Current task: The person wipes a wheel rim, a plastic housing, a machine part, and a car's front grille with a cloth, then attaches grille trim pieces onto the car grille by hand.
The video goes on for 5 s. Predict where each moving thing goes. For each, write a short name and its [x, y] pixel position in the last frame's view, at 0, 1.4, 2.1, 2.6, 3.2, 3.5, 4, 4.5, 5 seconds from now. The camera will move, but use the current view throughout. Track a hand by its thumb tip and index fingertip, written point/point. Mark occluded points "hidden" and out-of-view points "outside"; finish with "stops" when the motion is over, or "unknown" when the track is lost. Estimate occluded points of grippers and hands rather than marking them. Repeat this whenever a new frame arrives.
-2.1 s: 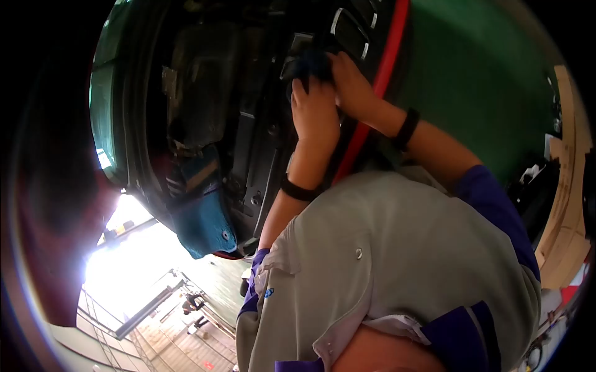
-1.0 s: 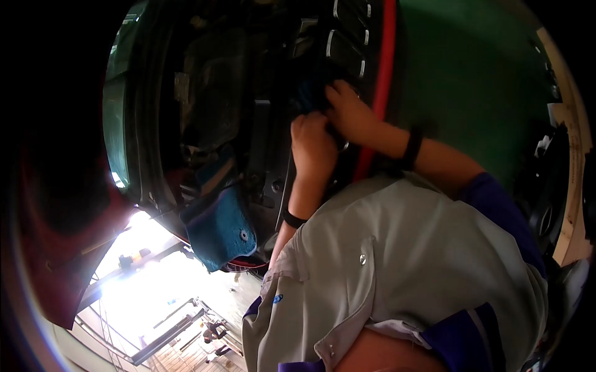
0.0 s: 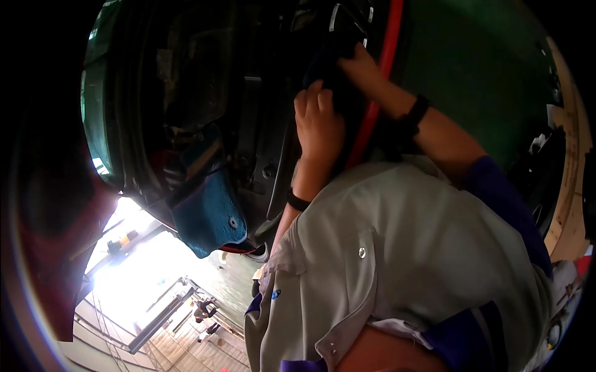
dark blue cloth: [330, 61] [334, 73] [346, 62] [347, 54] [348, 59] [349, 59] [339, 61] [343, 63] [339, 69]
left hand: [332, 111]/[330, 93] [337, 132]/[331, 120] [346, 111]/[345, 98] [347, 124]/[342, 116] [348, 115]/[343, 104] [346, 118]/[342, 108] [346, 121]/[340, 110] [348, 121]/[343, 109] [343, 127]/[335, 101]
right hand: [332, 55]/[341, 48] [323, 88]/[335, 63] [344, 69]/[352, 65] [345, 58]/[349, 37] [350, 66]/[352, 53] [349, 68]/[354, 50] [340, 60]/[337, 44] [343, 66]/[351, 51] [331, 81]/[336, 63]

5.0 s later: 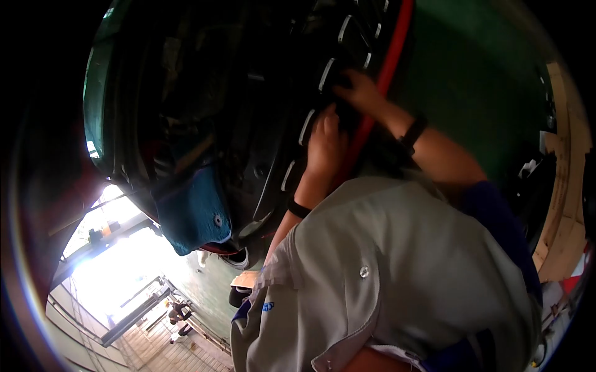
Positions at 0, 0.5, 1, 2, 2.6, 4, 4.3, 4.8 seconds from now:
left hand: [340, 134]/[336, 107] [345, 131]/[336, 109] [347, 129]/[330, 98] [338, 115]/[336, 101] stops
right hand: [333, 89]/[340, 72] [326, 84]/[330, 74] [321, 81]/[327, 80] [326, 79]/[326, 70] [336, 85]/[331, 79] [326, 83]/[328, 73] [328, 93]/[325, 79] [326, 89]/[335, 79]

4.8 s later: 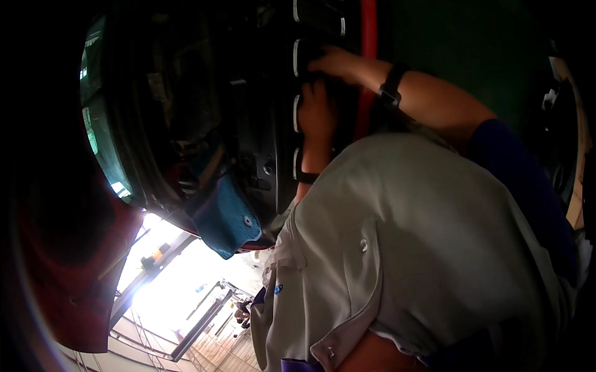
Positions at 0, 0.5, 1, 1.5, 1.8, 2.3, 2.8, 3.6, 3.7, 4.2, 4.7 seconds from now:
dark blue cloth: [311, 54] [274, 56] [270, 68] [264, 68] [253, 58] [248, 68] [246, 70] [247, 63] [248, 63] [250, 62] [244, 64]
left hand: [329, 92]/[322, 80] [289, 90]/[280, 77] [289, 90]/[265, 80] [280, 84]/[247, 73] [281, 79]/[252, 68] [292, 79]/[249, 76] [290, 81]/[244, 82] [276, 70]/[237, 74] [275, 70]/[237, 74] [275, 69]/[238, 74] [280, 76]/[246, 75]
right hand: [306, 69]/[314, 54] [279, 54]/[269, 31] [285, 69]/[275, 54] [278, 71]/[252, 52] [261, 58]/[245, 33] [258, 64]/[239, 55] [258, 68]/[241, 51] [242, 59]/[240, 42] [241, 59]/[241, 42] [240, 57]/[239, 41] [252, 59]/[240, 43]

